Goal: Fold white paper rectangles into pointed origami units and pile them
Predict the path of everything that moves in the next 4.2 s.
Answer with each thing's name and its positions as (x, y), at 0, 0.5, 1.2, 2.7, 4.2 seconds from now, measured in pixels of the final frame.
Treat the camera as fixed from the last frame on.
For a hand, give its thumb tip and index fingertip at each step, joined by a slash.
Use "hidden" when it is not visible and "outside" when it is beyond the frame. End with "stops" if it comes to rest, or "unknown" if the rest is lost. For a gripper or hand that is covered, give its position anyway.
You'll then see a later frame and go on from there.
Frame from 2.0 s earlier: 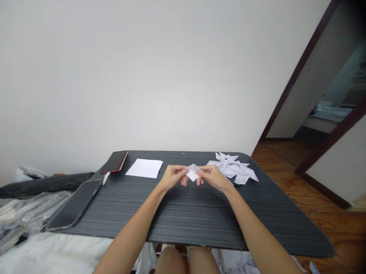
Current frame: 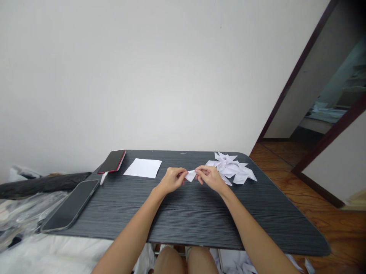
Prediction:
left hand: (188, 173)/(189, 178) (188, 173)/(189, 179) (193, 173)/(198, 179) (187, 168)/(190, 163) (193, 174)/(194, 173)
right hand: (195, 171)/(194, 176) (194, 169)/(195, 175) (191, 171)/(192, 169) (194, 171)/(188, 168) (191, 173)/(190, 172)

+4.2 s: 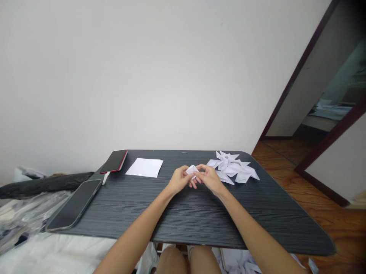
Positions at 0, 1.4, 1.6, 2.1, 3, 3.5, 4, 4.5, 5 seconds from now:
white pointed origami unit: (192, 170) (194, 179) (194, 178) (193, 175) (195, 170) (192, 175) (191, 174) (193, 175) (194, 173)
left hand: (196, 173)/(196, 172) (194, 174)/(195, 174) (192, 172)/(194, 170) (187, 172)/(194, 171) (190, 173)/(190, 171) (191, 177)/(191, 174) (186, 166)/(189, 164) (195, 177)/(193, 180) (183, 166)/(184, 173)
right hand: (193, 173)/(192, 172) (194, 178)/(196, 174) (194, 177)/(194, 174) (199, 175)/(196, 176) (198, 174)/(201, 177) (194, 176)/(194, 176) (197, 170)/(194, 174) (193, 177)/(191, 179) (200, 173)/(195, 170)

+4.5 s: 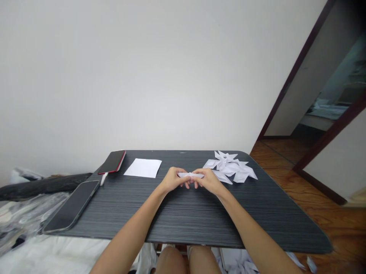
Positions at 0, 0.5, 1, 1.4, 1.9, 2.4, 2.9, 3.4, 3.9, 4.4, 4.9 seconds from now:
white pointed origami unit: (190, 175) (192, 173) (192, 172) (199, 173) (206, 176) stops
white paper sheet: hidden hidden hidden hidden hidden (177, 168) (178, 168) (178, 168) (175, 163) (164, 145) (170, 150)
thin stack of white paper: (143, 168) (143, 168) (143, 168) (144, 167) (156, 171) (175, 172) (177, 172) (177, 172) (184, 174) (142, 177) (140, 170)
left hand: (193, 177)/(192, 180) (182, 166)/(183, 173) (181, 167)/(182, 170) (161, 168)/(155, 167) (174, 173)/(173, 175) (183, 167)/(184, 171) (186, 170)/(185, 171) (185, 170)/(185, 170) (168, 162)/(170, 164) (146, 153)/(147, 153) (153, 154)/(154, 156)
right hand: (191, 177)/(190, 179) (199, 173)/(193, 170) (197, 175)/(191, 166) (206, 167)/(204, 160) (191, 177)/(184, 172) (184, 173)/(183, 170) (183, 174)/(185, 171) (185, 174)/(185, 171) (190, 175)/(193, 165) (158, 180)/(156, 179) (187, 159)/(177, 162)

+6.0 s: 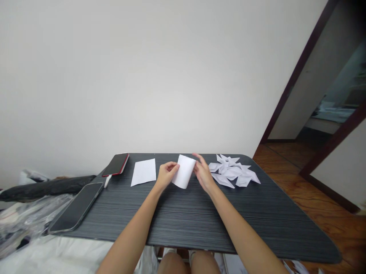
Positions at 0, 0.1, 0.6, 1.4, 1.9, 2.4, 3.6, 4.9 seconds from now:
white paper sheet: (184, 171) (183, 171) (181, 175) (180, 176) (179, 177) (182, 173) (186, 176) (184, 179)
left hand: (179, 167)/(180, 167) (180, 167)/(180, 168) (126, 160)/(119, 158) (102, 169)/(112, 165) (108, 159)/(111, 156) (167, 155)/(171, 154) (151, 163)/(156, 160) (179, 166)/(183, 168)
right hand: (193, 162)/(191, 155) (193, 162)/(191, 158) (188, 167)/(190, 174) (187, 169)/(188, 174) (186, 169)/(187, 175) (189, 167)/(189, 171) (192, 166)/(190, 167) (189, 168)/(188, 170)

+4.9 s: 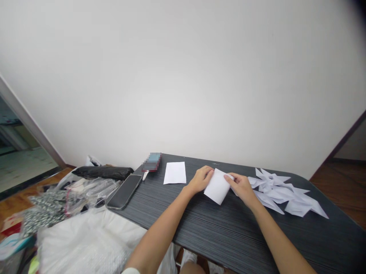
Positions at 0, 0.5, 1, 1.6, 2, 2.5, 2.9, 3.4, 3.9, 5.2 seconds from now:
white paper sheet: (218, 186) (204, 183) (203, 175) (202, 178) (202, 177) (201, 177) (202, 178) (203, 179) (215, 178) (219, 177)
left hand: (213, 172)/(217, 175) (200, 173)/(203, 175) (197, 170)/(200, 172) stops
right hand: (224, 176)/(221, 178) (204, 170)/(203, 172) (164, 154)/(160, 152) (157, 157)/(154, 156) (160, 158)/(155, 159) (158, 158)/(153, 158) (169, 153)/(165, 152) (207, 168)/(208, 164) (220, 169)/(223, 168) (225, 165)/(225, 170)

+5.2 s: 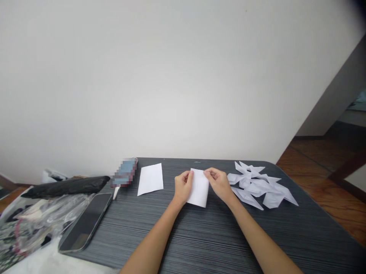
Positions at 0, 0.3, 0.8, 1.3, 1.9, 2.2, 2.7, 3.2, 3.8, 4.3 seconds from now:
white paper sheet: (198, 187) (199, 189) (200, 189) (202, 186) (195, 184) (192, 181) (190, 178) (195, 193) (200, 189) (204, 177)
left hand: (193, 172)/(197, 176) (193, 173)/(196, 172) (193, 173)/(196, 179) (192, 172)/(189, 183) (187, 170)/(187, 179) (183, 168)/(183, 177) (177, 168)/(179, 176) (200, 182)/(204, 182) (172, 164)/(175, 168) (195, 172)/(194, 173)
right hand: (204, 172)/(204, 176) (204, 172)/(205, 177) (205, 172)/(206, 177) (206, 171)/(205, 175) (200, 183)/(199, 186) (196, 188)/(196, 193) (201, 179)/(198, 185) (200, 184)/(199, 192) (210, 181)/(210, 190) (208, 175)/(202, 172)

